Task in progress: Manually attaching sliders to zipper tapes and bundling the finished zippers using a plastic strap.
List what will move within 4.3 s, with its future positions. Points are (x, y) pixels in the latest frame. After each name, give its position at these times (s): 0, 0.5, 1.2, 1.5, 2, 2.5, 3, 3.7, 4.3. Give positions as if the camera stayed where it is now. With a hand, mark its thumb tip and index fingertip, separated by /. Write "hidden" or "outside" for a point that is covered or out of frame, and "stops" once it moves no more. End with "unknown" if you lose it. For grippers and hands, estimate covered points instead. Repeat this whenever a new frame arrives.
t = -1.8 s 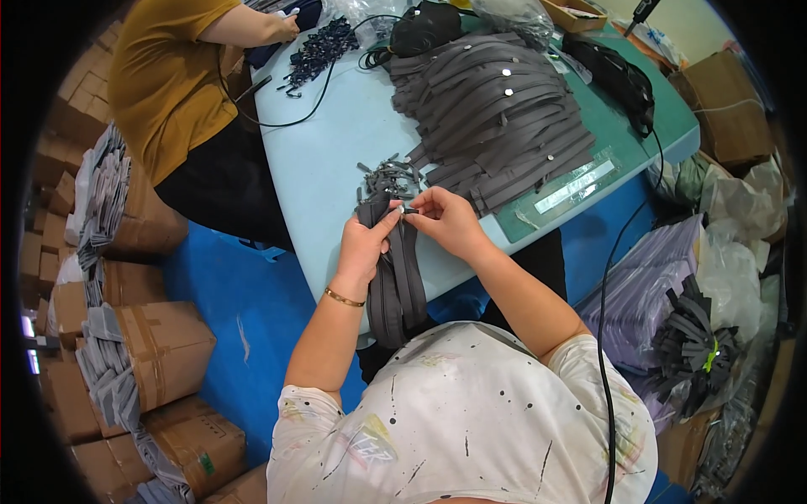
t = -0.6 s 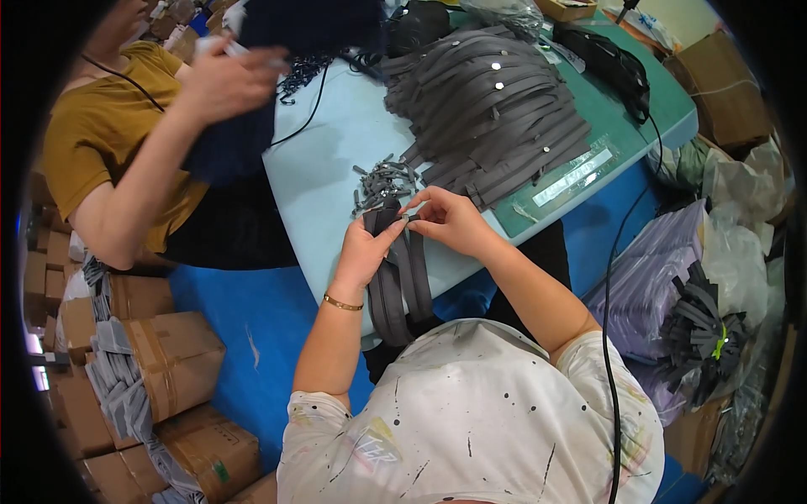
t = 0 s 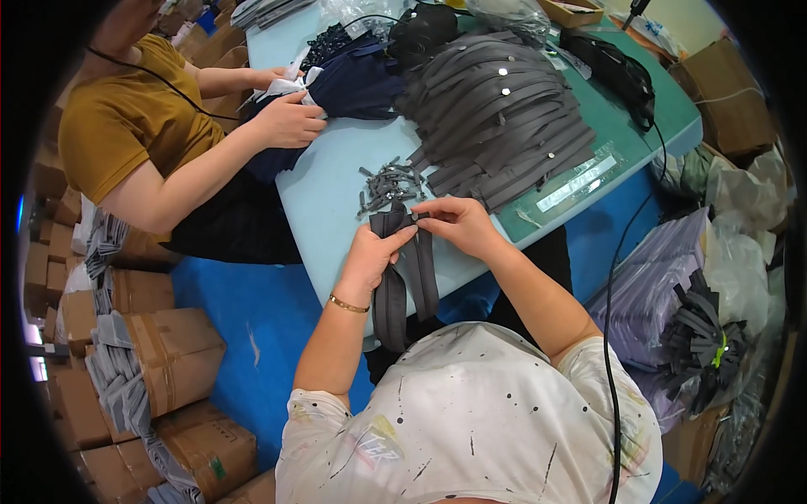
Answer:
bunch of grey zipper tapes: (390, 287) (397, 287) (397, 285) (397, 287) (398, 288) (400, 290) (399, 291) (397, 290) (407, 271)
grey zipper tape: (424, 273) (425, 269) (421, 275) (422, 277) (425, 279) (422, 281) (421, 284) (423, 283) (491, 116)
left hand: (412, 228)/(409, 229) (416, 226)/(415, 229) (419, 228)/(416, 231) (421, 230)/(418, 233) (423, 235)/(419, 239) (424, 235)/(420, 240) (426, 238)/(421, 241) (421, 234)/(413, 239) (434, 211)/(431, 204)
right hand: (423, 225)/(414, 210) (425, 223)/(415, 210) (427, 216)/(423, 216) (426, 220)/(426, 218) (433, 221)/(431, 214) (436, 228)/(433, 218) (433, 232)/(431, 223) (427, 231)/(420, 216) (547, 52)/(546, 48)

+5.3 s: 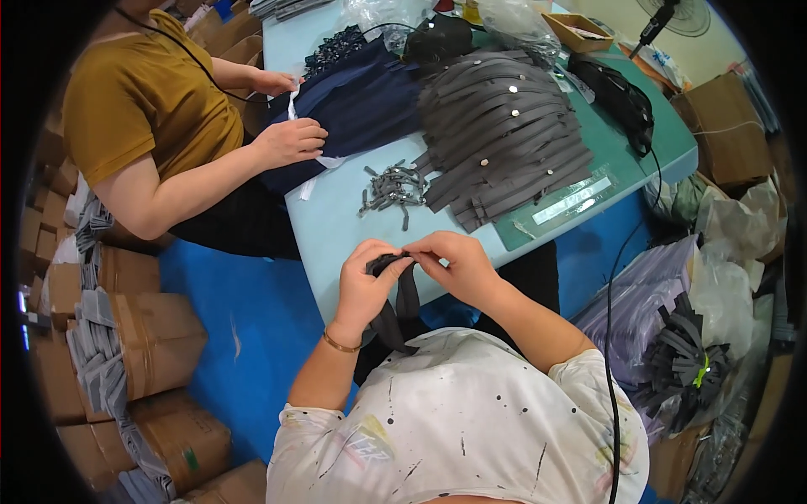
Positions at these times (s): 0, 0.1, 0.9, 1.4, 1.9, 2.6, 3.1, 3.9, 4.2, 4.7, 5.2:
bunch of grey zipper tapes: (388, 309) (391, 310) (378, 268) (388, 274) (389, 274) (389, 276) (387, 272) (386, 267) (387, 268) stops
grey zipper tape: (409, 297) (408, 299) (408, 261) (418, 268) (419, 269) (419, 272) (418, 266) (418, 262) (420, 264) stops
small metal zipper slider: hidden hidden hidden (411, 204) (415, 194) (417, 204) (402, 195) (389, 194) (396, 198) (404, 203) (406, 206)
left hand: (408, 264)/(399, 254) (406, 267)/(400, 257) (382, 196)/(384, 190) (403, 212)/(406, 207) (404, 212)/(408, 206) (410, 218)/(413, 211) (398, 205)/(394, 193) (384, 199)/(386, 186) (391, 204)/(393, 193) (400, 210)/(401, 200) (401, 213)/(399, 211)
right hand: (417, 258)/(411, 249) (417, 261)/(410, 253) (426, 202)/(422, 195) (420, 209)/(416, 198) (425, 197)/(419, 179) (420, 212)/(416, 177) (414, 211)/(419, 176) (394, 199)/(395, 195) (401, 204)/(408, 201) (410, 206)/(415, 199) (414, 212)/(404, 199)

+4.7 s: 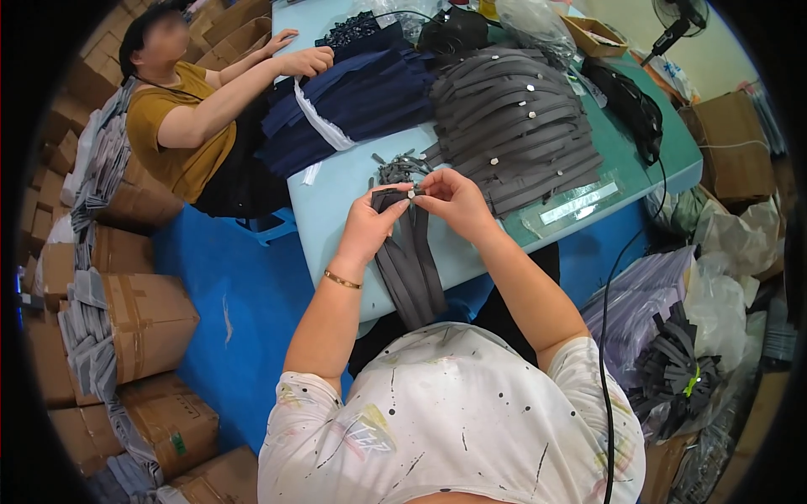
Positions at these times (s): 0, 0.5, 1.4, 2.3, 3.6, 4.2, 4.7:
left hand: (406, 201)/(408, 191) (408, 204)/(405, 203) (411, 207)/(406, 204) (418, 210)/(413, 210) (416, 208)/(412, 209) (412, 208)/(409, 204) (412, 214)/(411, 211)

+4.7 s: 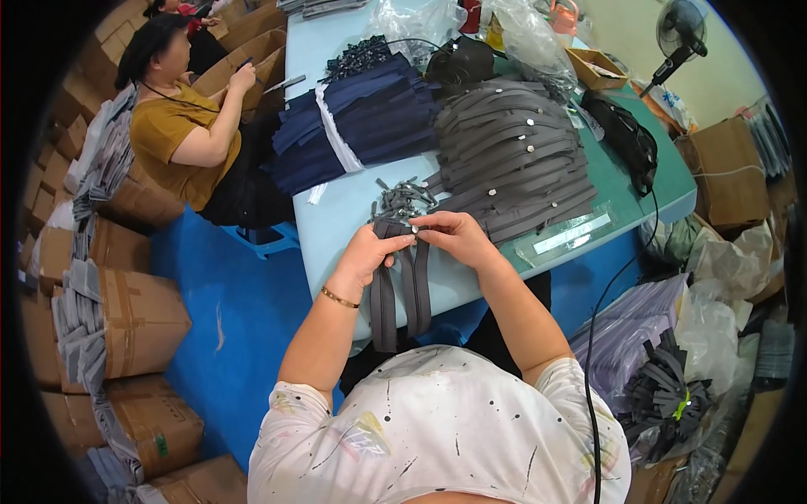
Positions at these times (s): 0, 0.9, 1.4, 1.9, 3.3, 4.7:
grey zipper tape: (420, 286) (423, 284) (421, 284) (421, 285) (440, 228) (511, 209)
left hand: (411, 239)/(411, 236) (416, 239)/(416, 237) (416, 239)/(417, 237) (420, 239)/(418, 238) (428, 237)/(425, 236) (412, 223)/(415, 217)
right hand: (422, 236)/(412, 223) (422, 235)/(413, 220) (423, 234)/(414, 223) (423, 231)/(420, 222) (500, 163)/(493, 161) (587, 170)/(585, 171)

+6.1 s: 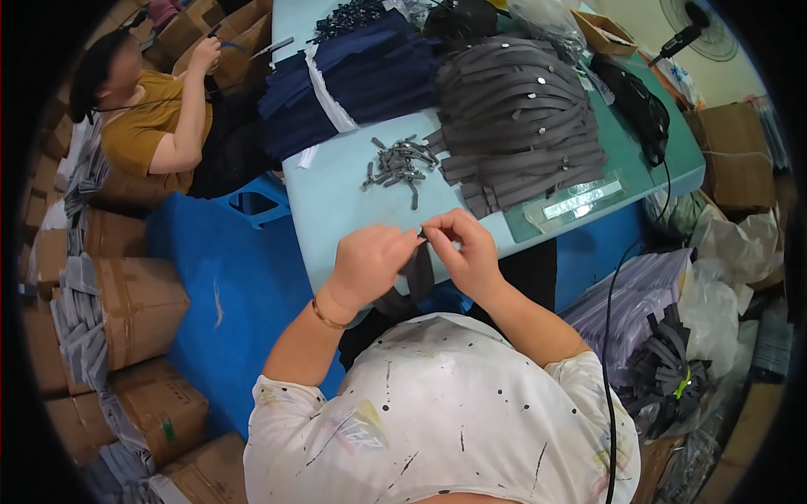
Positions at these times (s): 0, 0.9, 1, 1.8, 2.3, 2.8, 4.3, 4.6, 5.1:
bunch of grey zipper tapes: (395, 296) (383, 245) (383, 246) (384, 249) (386, 244) (384, 240) (385, 249) stops
grey zipper tape: (421, 277) (412, 242) (415, 242) (415, 245) (418, 241) (413, 237) (417, 247) stops
small metal zipper slider: hidden (419, 153) (421, 153) (416, 161) (414, 163) (398, 165) (413, 172) (415, 175) (419, 175)
left hand: (412, 245)/(414, 232) (401, 172)/(398, 169) (407, 170)/(402, 166) (412, 173)/(410, 170) (404, 169)/(399, 159) (390, 164)/(393, 151) (408, 179)/(405, 176) stops
right hand: (427, 237)/(427, 227) (427, 162)/(426, 154) (425, 158)/(423, 153) (423, 161)/(415, 154) (419, 168)/(423, 154) (407, 163)/(409, 162) (419, 181)/(413, 168) stops

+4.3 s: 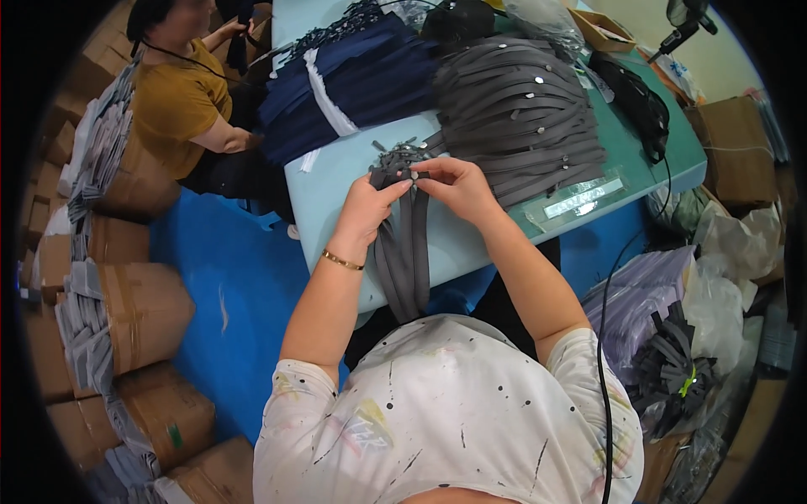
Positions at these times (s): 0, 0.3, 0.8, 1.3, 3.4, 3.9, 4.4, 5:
bunch of grey zipper tapes: (387, 252) (388, 255) (390, 254) (388, 250) (396, 252) (396, 260) (393, 259) (411, 242)
grey zipper tape: (419, 249) (420, 251) (420, 252) (423, 248) (421, 251) (422, 232) (504, 166) hidden
left hand: (409, 182)/(406, 179) (411, 183)/(406, 179) (414, 186)/(409, 181) (417, 189)/(412, 187) (424, 191)/(417, 173) (435, 206)/(430, 204) (432, 190)/(426, 182) (426, 195)/(433, 175)
right hand: (419, 184)/(414, 171) (422, 185)/(417, 171) (424, 184)/(417, 169) (426, 182)/(418, 167) (426, 184)/(425, 176) (458, 163)/(451, 164) (566, 114)/(570, 139) (495, 150)/(499, 135)

